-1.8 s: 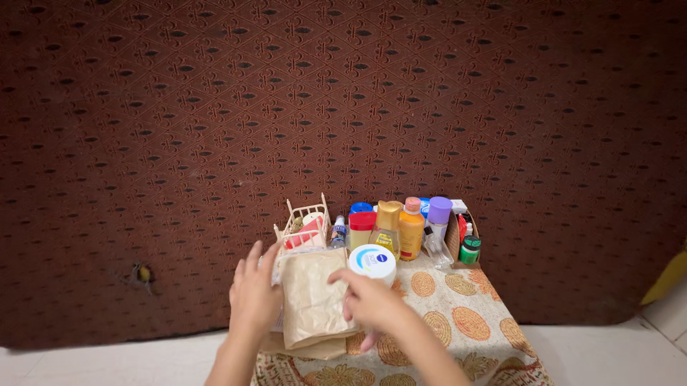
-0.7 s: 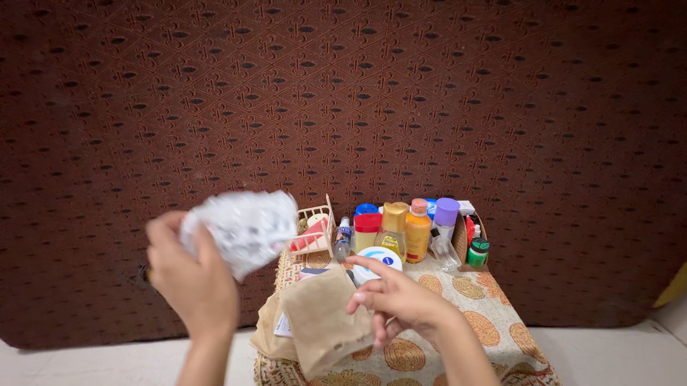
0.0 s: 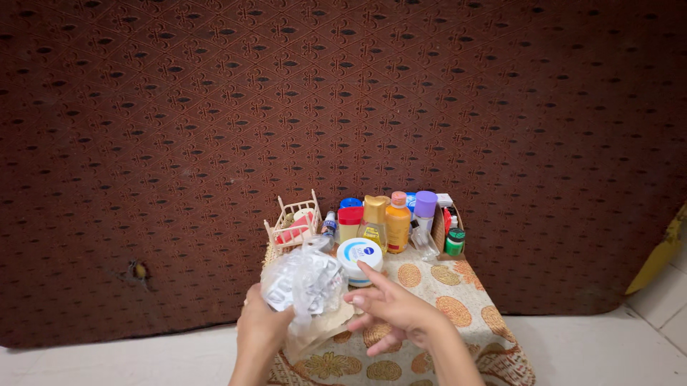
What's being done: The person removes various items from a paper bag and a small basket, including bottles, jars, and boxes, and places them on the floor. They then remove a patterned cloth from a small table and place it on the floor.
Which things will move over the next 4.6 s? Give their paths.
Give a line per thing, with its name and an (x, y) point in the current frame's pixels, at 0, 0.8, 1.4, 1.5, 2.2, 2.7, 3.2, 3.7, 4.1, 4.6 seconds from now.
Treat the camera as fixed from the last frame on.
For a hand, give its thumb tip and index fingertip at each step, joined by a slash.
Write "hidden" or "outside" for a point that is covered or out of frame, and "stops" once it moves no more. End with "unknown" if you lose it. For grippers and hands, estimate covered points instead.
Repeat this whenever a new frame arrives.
clear plastic bag of pill strips: (305, 283) (294, 239) (427, 266) (427, 266) (423, 272) stops
small brown paper bag: (319, 329) (309, 305) (431, 313) (422, 313) (434, 316) stops
white and blue Agilus envelope: (291, 296) (291, 296) (291, 296) (291, 296) (307, 294) (305, 285) (278, 242) (318, 318) stops
yellow hair ties: hidden hidden hidden hidden hidden hidden (318, 273) (318, 273) (303, 259) (306, 272)
left hand: (293, 308)/(260, 286) (261, 270)/(271, 259) (383, 276)/(376, 269) (379, 285)/(366, 270) (299, 302)/(279, 295) (293, 293)/(279, 282) (261, 267)/(259, 255) (304, 284)/(302, 279) (298, 259)/(299, 256) (306, 283)/(299, 267)
right hand: (355, 297)/(365, 264) (372, 290)/(375, 251) (463, 282)/(466, 254) (436, 296)/(428, 260) (344, 294)/(346, 266) (349, 296)/(354, 276) (375, 267)/(370, 242) (396, 247)/(380, 230) (417, 242)/(404, 239) (384, 263)/(361, 228)

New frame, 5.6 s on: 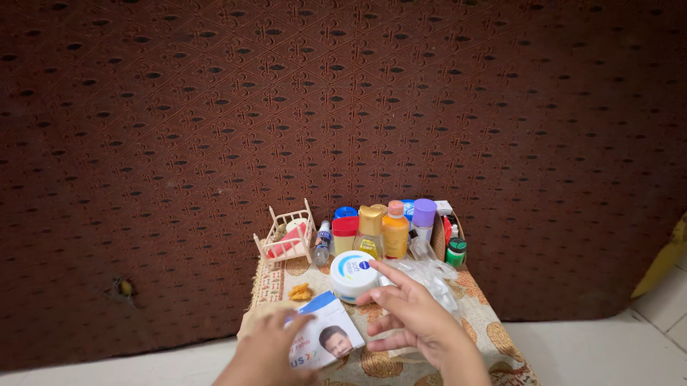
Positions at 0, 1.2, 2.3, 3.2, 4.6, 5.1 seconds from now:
clear plastic bag of pill strips: (433, 281) (433, 281) (433, 281) hidden (208, 234) (51, 316)
large brown paper bag: (261, 318) (299, 355) (318, 336) (408, 255) (87, 222) outside
white and blue Agilus envelope: (319, 333) (304, 317) (343, 279) (430, 304) (167, 289) (51, 382)
left hand: (309, 366)/(312, 316) (276, 327)/(246, 301) (334, 273)/(325, 249) (425, 298)/(383, 278) (139, 280)/(151, 262) outside/(30, 367)
right hand: (376, 291)/(377, 268) (345, 337)/(351, 293) (453, 256)/(461, 240) (507, 287)/(490, 255) (246, 323)/(238, 311) (123, 342)/(117, 327)

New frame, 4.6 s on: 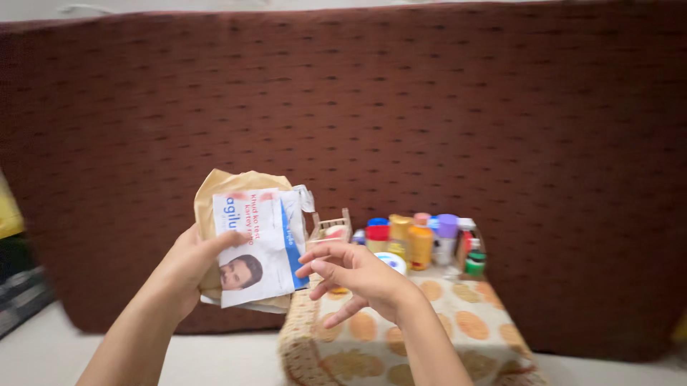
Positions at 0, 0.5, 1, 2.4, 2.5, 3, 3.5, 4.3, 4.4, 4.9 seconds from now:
clear plastic bag of pill strips: (304, 199) (196, 259) (214, 337) hidden hidden hidden hidden hidden hidden hidden
large brown paper bag: (234, 191) (122, 277) (168, 355) (175, 383) stops
white and blue Agilus envelope: (259, 246) (158, 311) (198, 368) (207, 380) stops
left hand: (244, 237)/(245, 230) (140, 318)/(149, 303) (185, 373)/(186, 372) (171, 311)/(142, 276) (191, 291)/(166, 254) (335, 299)/(338, 270) (336, 297)/(346, 277) (339, 296)/(338, 273) (342, 298)/(339, 274) (339, 296)/(333, 286)
right hand: (314, 264)/(304, 264) (217, 288)/(210, 281) (236, 326)/(218, 314) (262, 227)/(255, 220) (284, 213)/(278, 204) (393, 196)/(390, 196) (395, 214)/(391, 218) (373, 248)/(364, 245) (368, 245)/(363, 245) (367, 250)/(362, 242)

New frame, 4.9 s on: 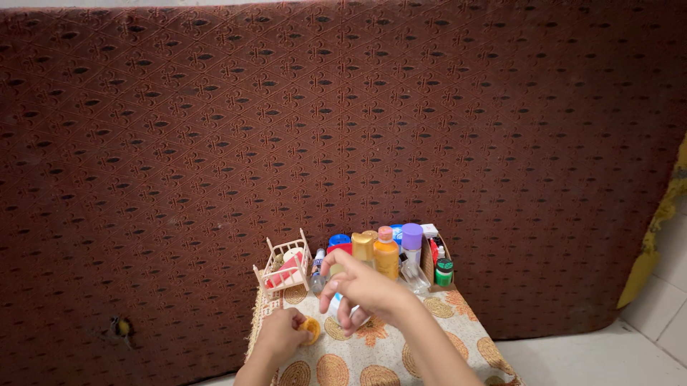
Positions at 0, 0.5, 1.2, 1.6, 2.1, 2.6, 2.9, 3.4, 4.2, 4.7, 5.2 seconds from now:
yellow hair ties: (308, 329) (176, 334) outside hidden hidden hidden hidden hidden hidden hidden hidden
white Nivea cream jar: (342, 308) (342, 308) (342, 308) (342, 308) (342, 308) (342, 308) (342, 308) (342, 308) (343, 278) outside outside
left hand: (308, 334)/(301, 322) (180, 338)/(185, 329) outside unknown
right hand: (332, 286)/(326, 276) (266, 302)/(259, 307) outside unknown

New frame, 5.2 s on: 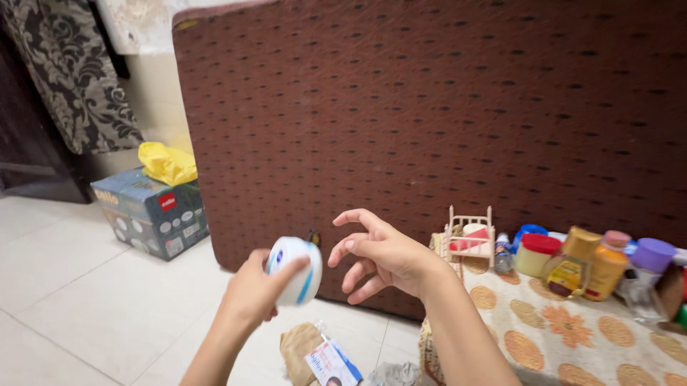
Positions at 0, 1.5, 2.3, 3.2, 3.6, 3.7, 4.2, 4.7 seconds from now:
white Nivea cream jar: (294, 271) (295, 373) stops
small cream crib-shaped basket: (470, 236) (470, 236) (475, 232) (529, 280) (556, 319) stops
flat red packet: (470, 240) (470, 240) (470, 240) (470, 240) (470, 240) (470, 240) (482, 253) (297, 347)
left hand: (308, 264)/(275, 264) (309, 324)/(297, 298) (461, 256)/(451, 229) (467, 281)/(468, 269) (485, 283)/(513, 273) (519, 289)/(538, 287) (493, 250)/(491, 244) (289, 346)/(292, 347)
right hand: (344, 244)/(337, 224) (365, 268)/(350, 257) (580, 220)/(559, 203) (643, 232)/(625, 205) (670, 264)/(645, 225) (678, 256)/(653, 218) (613, 221)/(581, 190) (381, 254)/(366, 230)

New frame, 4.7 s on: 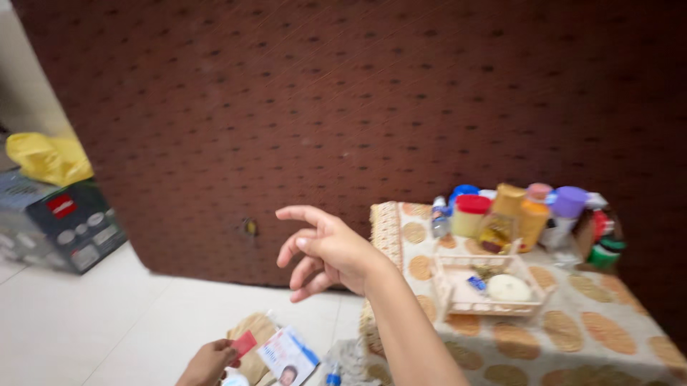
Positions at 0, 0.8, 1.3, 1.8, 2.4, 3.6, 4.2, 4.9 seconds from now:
flat red packet: (243, 345) (338, 286) stops
round cream candle: (508, 289) (508, 289) (508, 289) (508, 289) (504, 274) (338, 227) (224, 375) (270, 376)
left hand: (232, 347)/(238, 346) (263, 262)/(266, 270) (471, 270)/(489, 256) (472, 293)/(481, 262) (482, 290)/(477, 270) (322, 222)/(308, 212) (214, 380)/outside (263, 376)/(265, 383)
right hand: (298, 244)/(283, 217) (371, 204)/(344, 195) (566, 160)/(533, 155) (588, 204)/(554, 181) (634, 208)/(628, 198) (389, 177)/(379, 182) (270, 278)/(259, 275) (288, 350)/(284, 354)

